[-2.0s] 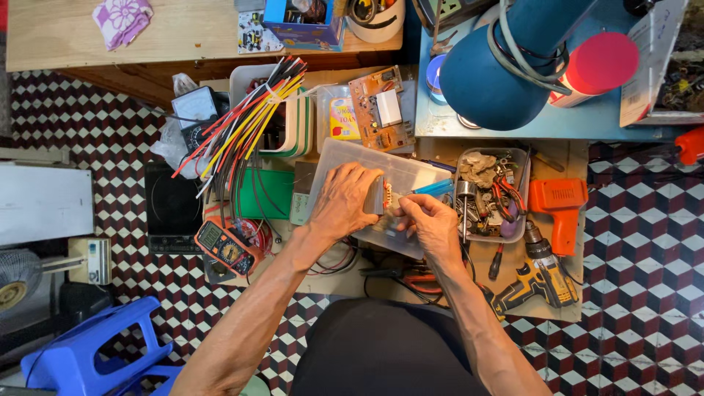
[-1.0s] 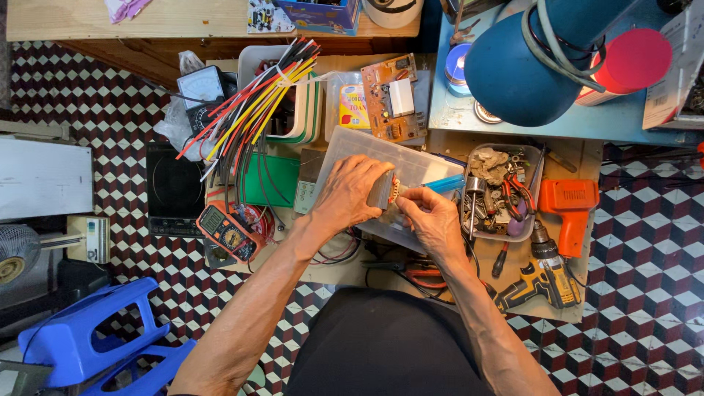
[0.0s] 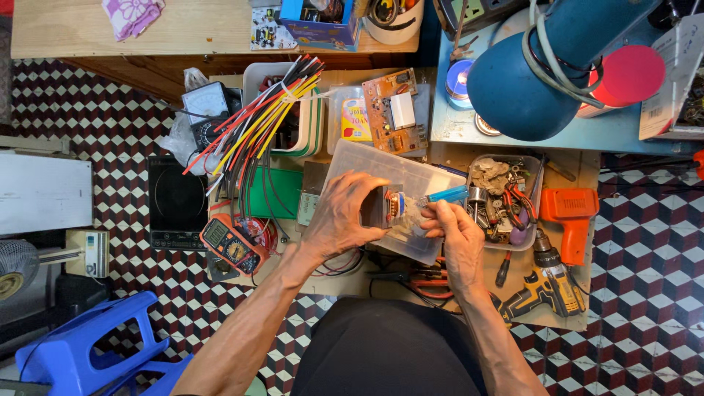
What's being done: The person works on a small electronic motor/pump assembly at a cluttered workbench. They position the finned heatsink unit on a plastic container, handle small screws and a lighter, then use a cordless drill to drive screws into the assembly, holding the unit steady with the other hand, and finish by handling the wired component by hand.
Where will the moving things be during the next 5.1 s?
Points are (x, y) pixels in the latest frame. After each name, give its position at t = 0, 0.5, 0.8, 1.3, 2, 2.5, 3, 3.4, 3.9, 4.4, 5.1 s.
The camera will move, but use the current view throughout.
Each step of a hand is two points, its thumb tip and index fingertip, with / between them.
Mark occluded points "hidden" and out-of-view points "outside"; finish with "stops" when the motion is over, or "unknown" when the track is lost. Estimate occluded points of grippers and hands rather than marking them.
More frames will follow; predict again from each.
small transformer with copper and blue windings: (386, 207) (388, 214) (384, 218) (381, 216) (379, 212) (387, 240) (381, 226) (372, 207) (373, 209) (373, 210) (364, 204)
left hand: (380, 230)/(383, 182) (391, 250)/(381, 191) (378, 252)/(381, 196) (376, 250)/(375, 192) (381, 240)/(379, 186) (372, 261)/(394, 217) (373, 239)/(393, 217) (361, 235)/(373, 193) (372, 233)/(363, 186) (362, 232)/(373, 188) (363, 228)/(362, 179)
right hand: (443, 205)/(427, 207) (434, 210)/(420, 205) (435, 213)/(420, 207) (433, 211)/(419, 206) (439, 217)/(425, 215) (422, 155)/(371, 173) (437, 169)/(409, 171) (426, 201)/(411, 197) (402, 213)/(399, 200) (402, 215)/(400, 203) (392, 207)/(390, 198)

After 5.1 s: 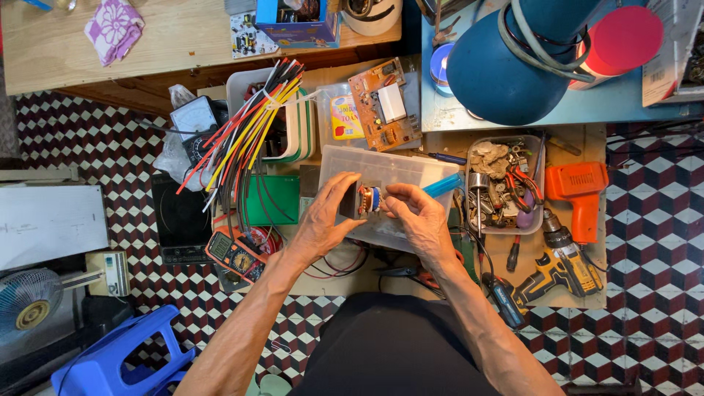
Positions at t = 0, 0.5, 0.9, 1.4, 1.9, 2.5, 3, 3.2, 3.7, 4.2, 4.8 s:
left hand: (363, 223)/(355, 174) (361, 222)/(355, 171) (367, 214)/(352, 170) stops
right hand: (389, 199)/(387, 190) (387, 194)/(385, 183) (388, 191)/(385, 182) (390, 193)/(386, 184) (533, 241)/(521, 243) (482, 242)/(476, 236) (452, 243)/(459, 246) (438, 237)/(454, 240) (442, 223)/(451, 229) (440, 182)/(439, 174) (457, 217)/(459, 200)

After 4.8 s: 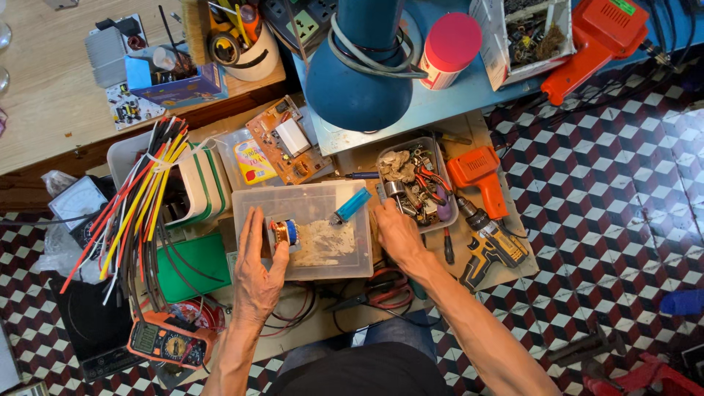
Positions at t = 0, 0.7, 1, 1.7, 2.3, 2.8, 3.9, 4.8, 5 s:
small transformer with copper and blue windings: (279, 233) (281, 234) (283, 234) (279, 230) (269, 232) (298, 230) (330, 216) (317, 223) (316, 222)
translucent lidded plastic box: (303, 231) (303, 231) (303, 231) (303, 229) (282, 228) (304, 219) (332, 206) (318, 226) (313, 226)
blue-handled pliers: hidden (426, 181) (414, 172) stops
left hand: (283, 244)/(255, 210) (285, 244)/(257, 211) (289, 245)/(260, 211) (296, 250)/(257, 205) (284, 249)/(252, 212) (313, 247)/(283, 212) (349, 234)/(314, 195) (334, 245)/(302, 200) (334, 240)/(300, 199)
right hand: (379, 225)/(377, 208) (458, 201)/(458, 197) (385, 241)/(381, 232) (369, 226)/(370, 221) (346, 228)/(351, 211) (339, 215)/(365, 195) (375, 172)/(371, 176) (361, 185)/(363, 184) (376, 218)/(389, 203)

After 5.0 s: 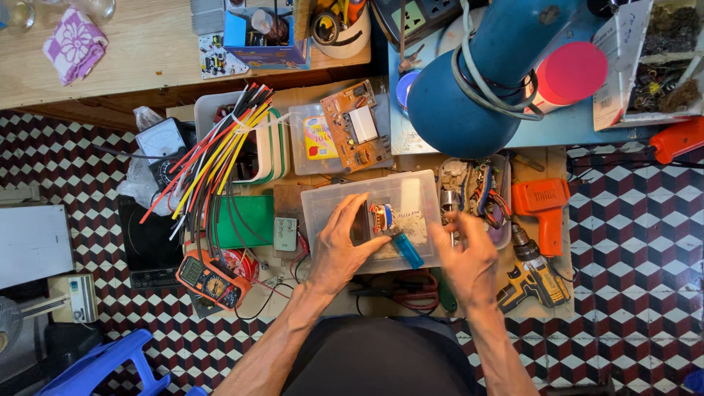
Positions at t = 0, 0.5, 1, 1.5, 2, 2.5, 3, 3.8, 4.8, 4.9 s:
blue lighter: (406, 249) (423, 227) (420, 220) (414, 212) stops
left hand: (387, 241)/(364, 194) (382, 244)/(361, 197) (385, 242)/(362, 195) (380, 243)/(362, 195) (379, 245)/(364, 196) (381, 244)/(365, 196) (382, 245)/(367, 195) (384, 240)/(369, 193) (387, 228)/(373, 194) (389, 227)/(375, 193)
right hand: (434, 230)/(450, 217) (417, 237)/(433, 224) (418, 228)/(432, 214) (409, 220)/(406, 231) (401, 225)/(397, 235) (400, 225)/(399, 235) (398, 223)/(399, 234) (406, 223)/(402, 232) (406, 218)/(402, 221) (404, 215)/(401, 216)

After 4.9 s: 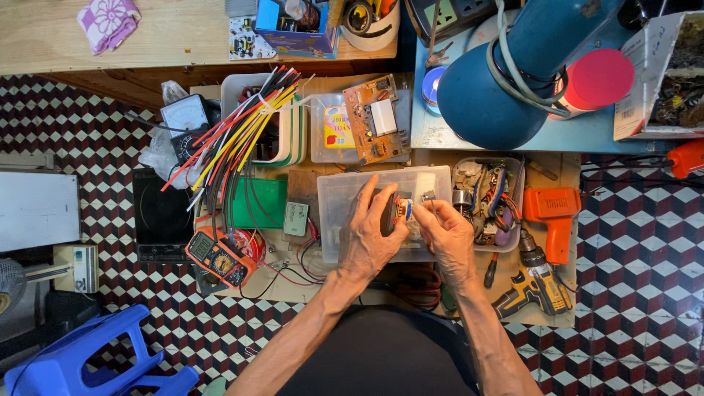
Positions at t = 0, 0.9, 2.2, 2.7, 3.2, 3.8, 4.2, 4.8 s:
small transformer with copper and blue windings: (394, 210) (399, 213) (405, 217) stops
metal tweezers: (425, 206) (561, 212) (495, 203) (503, 219) (508, 222) (530, 224) (530, 222) (534, 228)
left hand: (404, 220)/(393, 185) (415, 219)/(406, 184) (414, 232)/(410, 183) stops
right hand: (419, 211)/(415, 212) (548, 204)/(541, 198) (472, 204)/(470, 213) (481, 220)/(478, 229) (483, 221)/(479, 229) (505, 218)/(500, 226) (506, 217)/(503, 224) (510, 221)/(505, 229)

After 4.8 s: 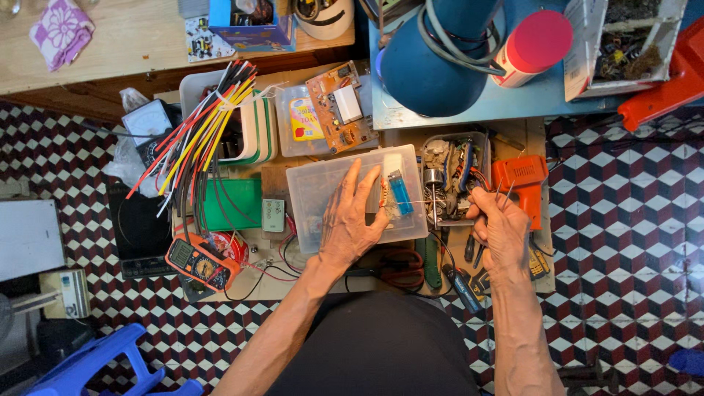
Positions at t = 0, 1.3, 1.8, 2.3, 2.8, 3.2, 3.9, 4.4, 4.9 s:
metal tweezers: (503, 196) (484, 193) (490, 190) (502, 183) (497, 242) (398, 247) hidden hidden hidden
left hand: (382, 210)/(375, 166) (362, 177)/(367, 191) (363, 164)/(377, 163) (344, 216)/(336, 196) (341, 215)/(343, 202) (362, 249)/(367, 259) (386, 262)/(387, 273) (359, 268)/(363, 257) (376, 290)/(372, 272)
right hand: (480, 191)/(476, 200) (462, 192)/(458, 200) (469, 188)/(466, 197) (481, 181)/(479, 190) (472, 247)/(480, 234) (392, 254)/(397, 242) (445, 281)/(439, 289) (472, 250)/(472, 255) (471, 229)/(474, 212)

